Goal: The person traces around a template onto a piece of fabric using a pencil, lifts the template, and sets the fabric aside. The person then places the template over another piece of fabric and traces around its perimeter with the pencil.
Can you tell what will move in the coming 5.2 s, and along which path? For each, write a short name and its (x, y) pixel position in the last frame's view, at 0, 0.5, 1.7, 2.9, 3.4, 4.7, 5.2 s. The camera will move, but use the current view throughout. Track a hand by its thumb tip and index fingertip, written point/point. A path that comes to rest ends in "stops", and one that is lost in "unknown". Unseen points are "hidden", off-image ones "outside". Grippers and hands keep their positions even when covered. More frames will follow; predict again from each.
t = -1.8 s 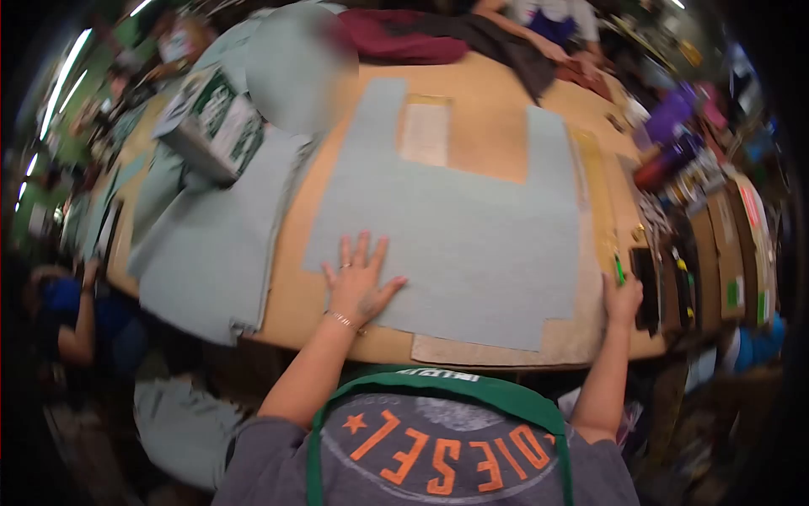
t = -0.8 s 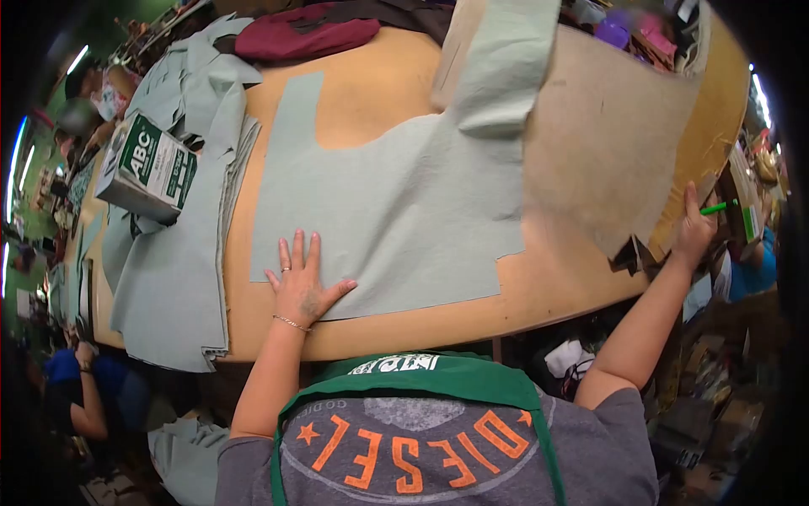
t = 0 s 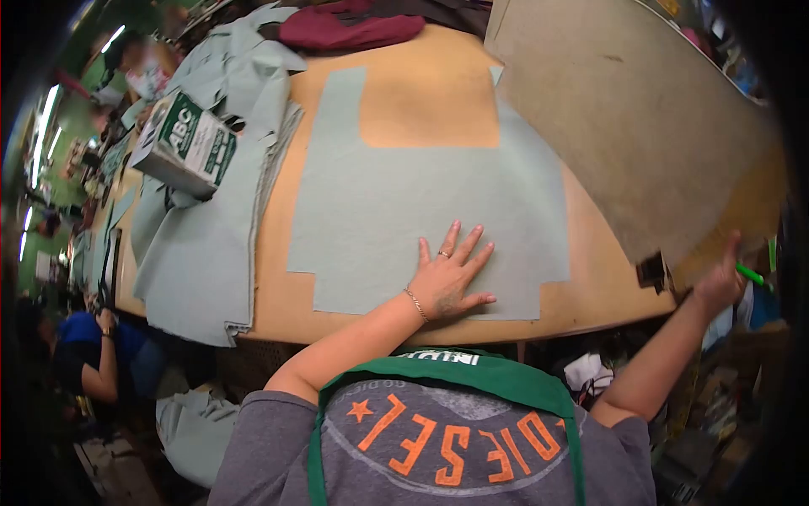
green pencil: (751, 275) (633, 240) (556, 214) (568, 214) stops
U-shaped cardboard template with yellow tape: (632, 126) (438, 214) (435, 226) (411, 228) (416, 215) stops
U-shaped light blue fabric piece: (427, 213) (428, 150) stops
left hand: (488, 295)/(487, 245) (285, 172)/(299, 160) (327, 212)/(308, 179) (320, 216)/(301, 185) (317, 216)/(298, 179) (316, 220)/(295, 188) (315, 224)/(294, 188)
right hand: (731, 239)/(734, 233) (604, 232)/(610, 218) (548, 227)/(565, 200) (558, 227)/(569, 199) stops

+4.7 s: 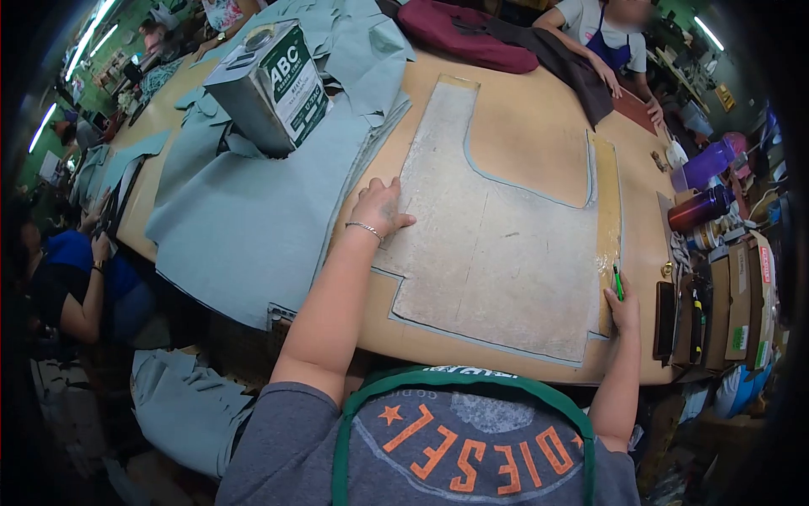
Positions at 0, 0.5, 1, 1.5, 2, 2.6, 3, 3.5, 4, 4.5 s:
left hand: (410, 224)/(392, 181) (409, 228)/(393, 181) (407, 226)/(390, 184) (409, 225)/(394, 185) (400, 237)/(393, 184) stops

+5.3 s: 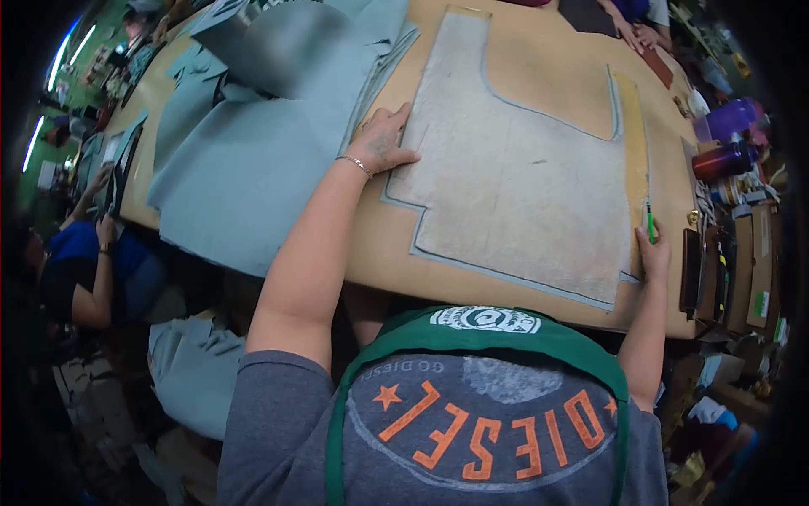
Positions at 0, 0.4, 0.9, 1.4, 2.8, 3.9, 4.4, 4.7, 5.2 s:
green pencil: (651, 224) (562, 185) (477, 160) (426, 114) (393, 141) (430, 184) (461, 192) (449, 185) (460, 183)
U-shaped cardboard template with yellow tape: (527, 180) (521, 179) (523, 180) (509, 172) (490, 153) (502, 178) (510, 173) (514, 178) (519, 182)
left hand: (414, 161)/(405, 108) (404, 176)/(392, 127) (408, 186)/(399, 152) (433, 226)/(425, 197) (449, 249)/(421, 213) (399, 173)/(412, 133) (395, 187)/(415, 136) stops
right hand: (642, 227)/(650, 220) (564, 175)/(542, 177) (455, 162)/(454, 166) (406, 127)/(412, 126) (378, 163)/(385, 160) (402, 191)/(409, 188) (433, 195)/(438, 196) (418, 194)/(426, 193) (433, 195)/(443, 192)

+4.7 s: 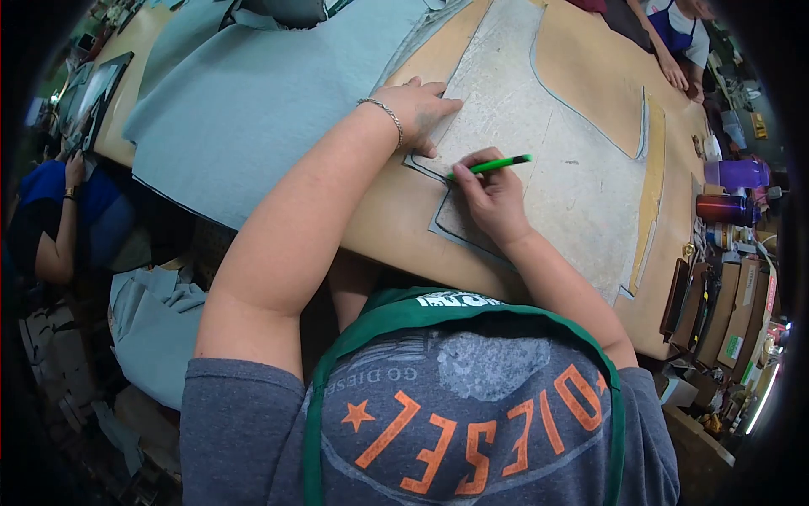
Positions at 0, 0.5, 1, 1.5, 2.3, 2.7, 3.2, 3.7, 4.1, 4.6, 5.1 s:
green pencil: (490, 166) (501, 166) (469, 208) (485, 176) (509, 230) (509, 250) (626, 329) (557, 274) (492, 232) (644, 338) (640, 316)
U-shaped cardboard template with yellow tape: (554, 175) (557, 179) (552, 187) (564, 175) (553, 189) (562, 185) (572, 188) (564, 185) (561, 184) (561, 185) (608, 217)
left hand: (422, 151)/(456, 103) (423, 150)/(456, 103) (445, 232)/(446, 166) (448, 234)/(449, 166) (441, 182)/(433, 136) (523, 223)/(534, 174) (516, 236)/(537, 176) (489, 198)/(493, 142) (459, 218)/(469, 148) (453, 216)/(473, 149) (595, 294)/(624, 264)
right hand: (455, 167)/(462, 168) (470, 171)/(479, 171) (443, 211)/(454, 199) (453, 190)/(465, 181) (479, 230)/(487, 226) (476, 246)/(489, 244) (613, 315)/(615, 318) (528, 270)/(536, 268) (458, 232)/(471, 231) (634, 326)/(636, 328) (634, 300)/(634, 302)

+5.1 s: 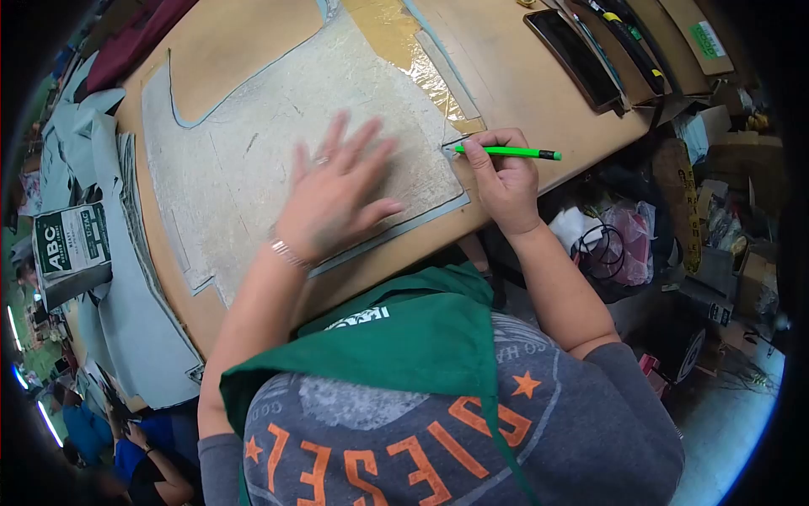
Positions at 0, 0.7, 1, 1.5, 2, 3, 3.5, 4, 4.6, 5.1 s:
green pencil: (506, 151) (517, 211) (500, 131) (498, 122) (545, 110) (531, 162) (494, 163) (539, 133) (282, 44) (144, 47)
U-shaped cardboard template with yellow tape: (284, 154) (288, 146) (285, 143) (284, 145) (284, 147) (264, 156) (258, 164) (252, 173) (275, 148) (244, 152)
left hand: (391, 211)/(388, 140) (444, 194)/(432, 120) (446, 197)/(437, 122) unknown
right hand: (465, 147)/(476, 145) (483, 201)/(488, 193) (463, 136)/(469, 131) (467, 130)/(474, 127) (501, 115)/(508, 113) (493, 163)/(499, 157) (457, 161)/(466, 150) (511, 130)/(522, 128) (267, 66)/(275, 61) (133, 62)/(141, 56)

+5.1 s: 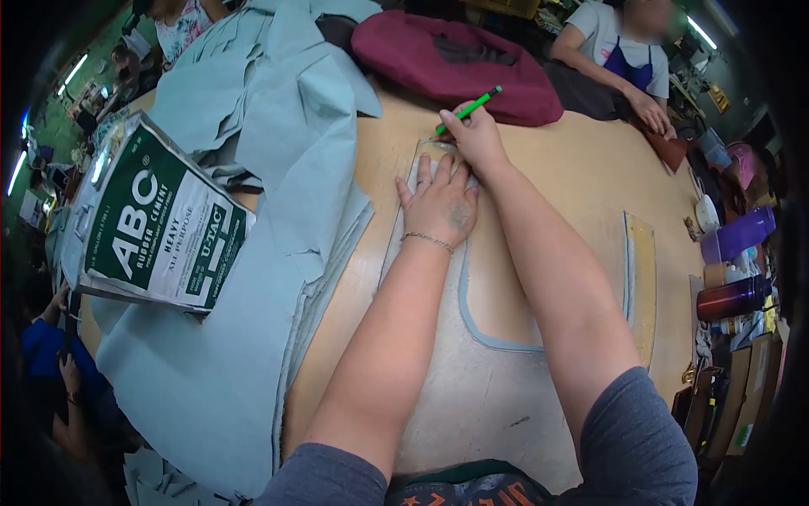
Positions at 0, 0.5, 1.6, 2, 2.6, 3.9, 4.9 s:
green pencil: (466, 111) (485, 113) (503, 180) (498, 351) (647, 352) (612, 181) (519, 359)
right hand: (441, 110)/(449, 114) (460, 121)/(468, 121) (481, 182)/(490, 180) (468, 339)/(478, 335) (628, 349)/(628, 349) (586, 172)/(586, 175) (487, 352)/(496, 348)

